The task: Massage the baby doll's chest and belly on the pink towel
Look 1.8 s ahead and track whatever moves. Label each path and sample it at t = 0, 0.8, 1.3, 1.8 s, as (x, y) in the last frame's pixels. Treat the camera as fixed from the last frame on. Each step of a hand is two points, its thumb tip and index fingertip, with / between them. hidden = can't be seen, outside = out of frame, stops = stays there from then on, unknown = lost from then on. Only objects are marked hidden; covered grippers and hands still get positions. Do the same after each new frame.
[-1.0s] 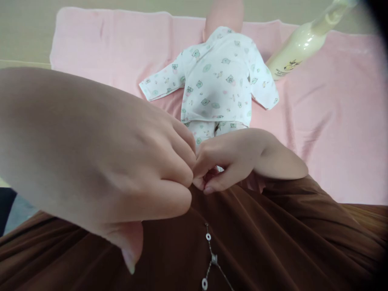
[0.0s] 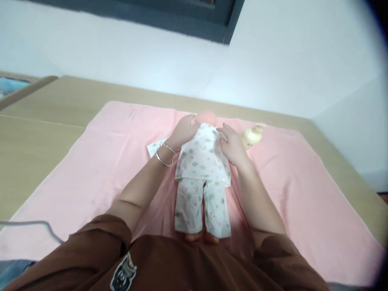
left hand: (199, 120)/(199, 118) (200, 134)/(201, 127) stops
right hand: (222, 139)/(216, 128) (206, 138)/(202, 130) stops

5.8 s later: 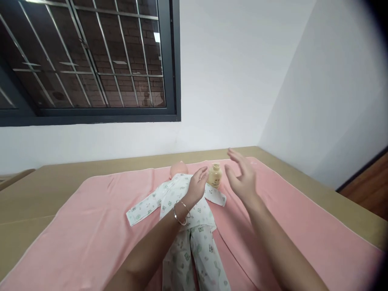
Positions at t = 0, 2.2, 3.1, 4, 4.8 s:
baby doll in white patterned pajamas: (187, 212) (187, 212) (179, 216) stops
right hand: (231, 167)/(230, 155) (181, 210)/(176, 185) (181, 199)/(179, 189) (182, 191)/(181, 184) (184, 186)/(184, 179)

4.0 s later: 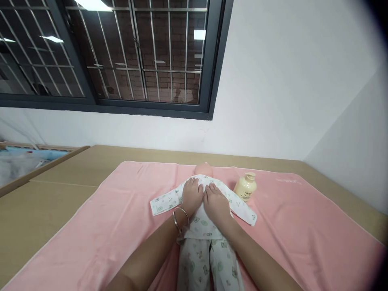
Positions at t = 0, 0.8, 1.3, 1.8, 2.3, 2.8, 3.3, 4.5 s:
right hand: (206, 192)/(206, 185) (208, 188)/(208, 180) (206, 195)/(207, 185) (209, 187)/(207, 180) (207, 190)/(206, 181) (208, 189)/(207, 181) (212, 188)/(213, 181) (208, 190)/(207, 181)

